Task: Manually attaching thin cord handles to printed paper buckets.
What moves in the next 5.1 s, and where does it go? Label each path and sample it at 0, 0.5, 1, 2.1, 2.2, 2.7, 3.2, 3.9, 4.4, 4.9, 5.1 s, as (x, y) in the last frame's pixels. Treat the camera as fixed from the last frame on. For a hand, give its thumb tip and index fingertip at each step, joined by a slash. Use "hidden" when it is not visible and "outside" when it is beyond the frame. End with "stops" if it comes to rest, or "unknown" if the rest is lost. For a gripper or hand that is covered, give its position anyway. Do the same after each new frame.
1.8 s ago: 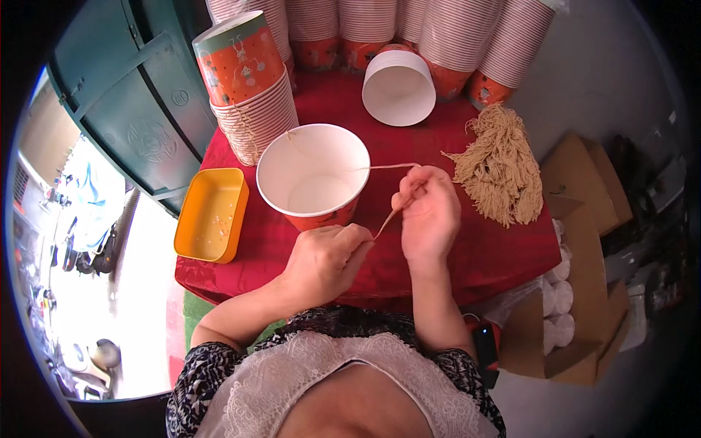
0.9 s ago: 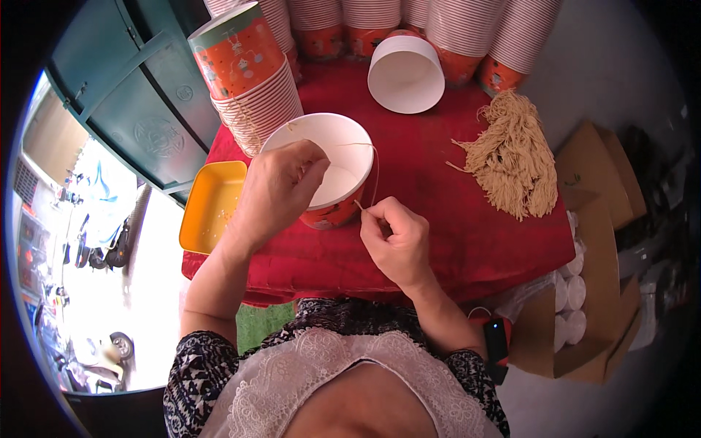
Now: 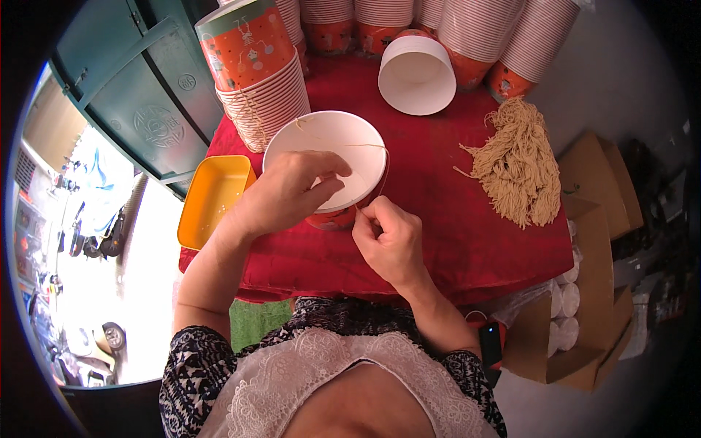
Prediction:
orange printed paper bucket: (328, 168) (326, 161) (326, 166) (355, 141) (353, 142) (343, 142) (341, 141) (339, 141) (336, 143) (328, 147) (328, 147)
thin tan cord: (386, 153) (387, 152) (395, 168) (355, 165) (355, 168) (339, 172) (356, 189) (356, 191) (359, 189) (346, 186) (347, 188)
left hand: (336, 182)/(342, 174) (344, 199)/(342, 201) (348, 220)/(345, 222) (360, 191)/(355, 192) (363, 193)/(359, 194) (364, 194)/(361, 198) (364, 200)/(363, 194) (365, 194)/(362, 193) (363, 192)/(361, 187) (361, 190)/(359, 189) (360, 196)/(359, 194)
right hand: (360, 216)/(370, 222) (360, 208)/(367, 207) (391, 209)/(384, 197) (393, 193)/(389, 177) (392, 195)/(384, 173) (395, 197)/(380, 178) (345, 242)/(329, 228) (376, 189)/(375, 180) (372, 188)/(376, 187) stops

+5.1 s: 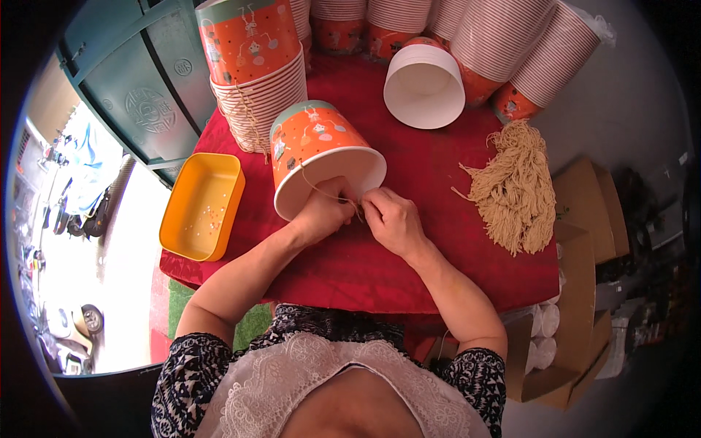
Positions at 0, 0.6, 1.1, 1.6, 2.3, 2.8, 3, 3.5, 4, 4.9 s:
left hand: (353, 208)/(352, 206) (352, 203)/(357, 193) (349, 197)/(347, 188) (356, 198)/(348, 192) (349, 199)/(347, 194) (345, 196)/(343, 191) (348, 198)/(344, 198) (358, 193)/(353, 198) (352, 203)/(351, 201) (342, 200)/(351, 199)
right hand: (366, 204)/(367, 201) (368, 195)/(365, 187) (367, 194)/(361, 181) (369, 198)/(361, 186) (366, 200)/(367, 195) (370, 209)/(369, 204) (372, 209)/(368, 201) (371, 208)/(365, 201) (367, 207)/(368, 204) (364, 215)/(363, 207)

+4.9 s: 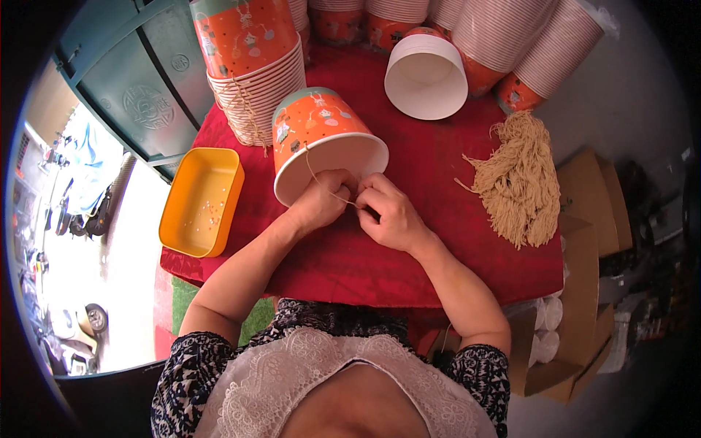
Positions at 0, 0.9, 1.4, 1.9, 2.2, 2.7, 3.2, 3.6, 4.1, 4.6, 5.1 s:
thin tan cord: (337, 197) (348, 192) stops
left hand: (343, 192)/(353, 191) (350, 195)/(354, 193) (354, 195)/(354, 192) (367, 195)/(366, 191) (367, 195)/(369, 192) (365, 185)/(363, 182) (361, 179)/(363, 175) (357, 180)/(363, 175) (355, 192)/(355, 187) stops
right hand: (366, 207)/(365, 199) (368, 200)/(370, 194) (385, 201)/(384, 200) (396, 174)/(397, 174) (378, 186)/(382, 179) (378, 184)/(376, 178) (367, 186)/(371, 182) (368, 185)/(372, 184) (370, 185)/(374, 186) (368, 186)/(370, 184) (366, 191)/(369, 189)

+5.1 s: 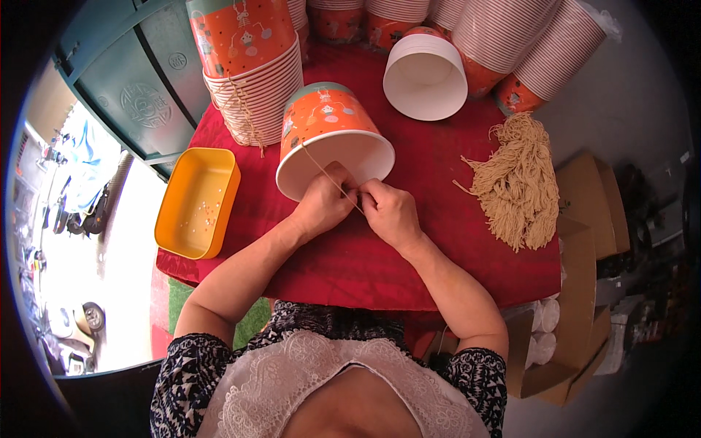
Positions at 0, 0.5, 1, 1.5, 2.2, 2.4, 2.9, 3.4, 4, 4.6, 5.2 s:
orange printed paper bucket: (333, 138) (331, 137) (333, 136) (330, 137) (329, 136) (333, 135) (341, 134) (340, 100) (293, 134) (282, 136) (284, 140)
thin tan cord: (344, 193) (345, 193) (344, 193) (345, 197) (345, 200) (349, 197) (359, 218) (388, 186) (327, 225) (311, 235) (289, 226)
left hand: (351, 193)/(351, 189) (350, 192)/(348, 188) (353, 196)/(353, 191) (346, 189)/(346, 189) (348, 187)/(342, 187) (351, 185)/(344, 183) (352, 190)/(347, 187) (236, 161)/(263, 150) (220, 184)/(259, 141) (190, 157)/(247, 137) (237, 167)/(274, 137)
right hand: (363, 193)/(366, 190) (365, 190)/(363, 190) (362, 192)/(364, 192) (375, 198)/(368, 190) (376, 200)/(369, 198) (376, 200)/(372, 199) (383, 168)/(384, 183) (416, 133)/(413, 145) (362, 149)/(371, 154) (372, 169)/(375, 172) (291, 233)/(288, 203)

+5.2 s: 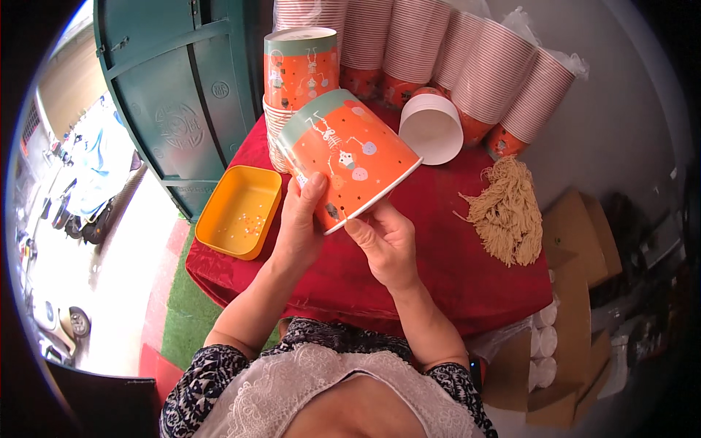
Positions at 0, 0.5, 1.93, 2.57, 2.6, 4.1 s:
orange printed paper bucket: (346, 158) (333, 152) (278, 16) (302, 43) (303, 43) (302, 66)
thin tan cord: (346, 217) (352, 216) (276, 58) (295, 89) (295, 90) (294, 116)
left hand: (310, 172)/(329, 160) (317, 182)/(298, 159) (261, 28)/(250, 19) (300, 56)/(274, 26) (299, 58)/(273, 27) (299, 86)/(272, 51)
right hand: (349, 220)/(345, 201) (352, 220)/(360, 227) (382, 202)/(381, 210) (381, 204)/(381, 212) stops

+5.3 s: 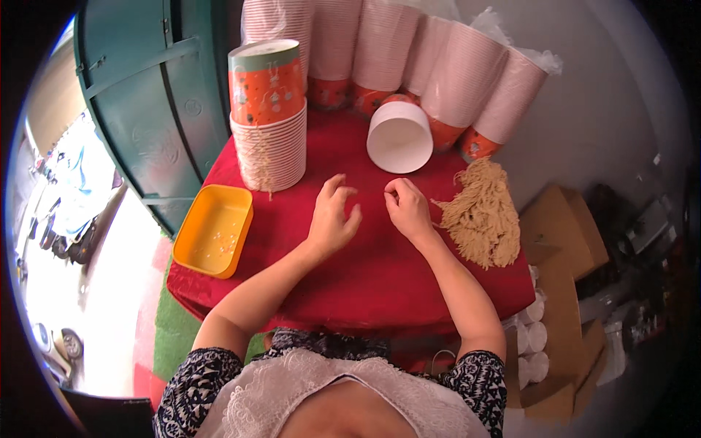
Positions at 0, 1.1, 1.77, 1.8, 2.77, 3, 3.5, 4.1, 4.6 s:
orange printed paper bucket: (399, 141) (400, 143) (398, 151) (395, 153) (361, 176) (358, 181) (359, 182) (353, 175) (363, 176)
left hand: (356, 208)/(352, 190) (353, 222)/(354, 218) (353, 220)/(352, 215) (351, 220)/(351, 211) (322, 183)/(321, 183) (324, 184)/(323, 185) (327, 185)/(324, 181) (355, 213)/(353, 202) (355, 215)/(352, 207)
right hand: (386, 194)/(389, 189) (414, 123)/(414, 122) (422, 127)/(424, 121) (424, 128)/(426, 122) (401, 195)/(397, 201) (406, 188)/(403, 192) (385, 201)/(387, 197) (366, 212)/(368, 203) (361, 218)/(366, 214)

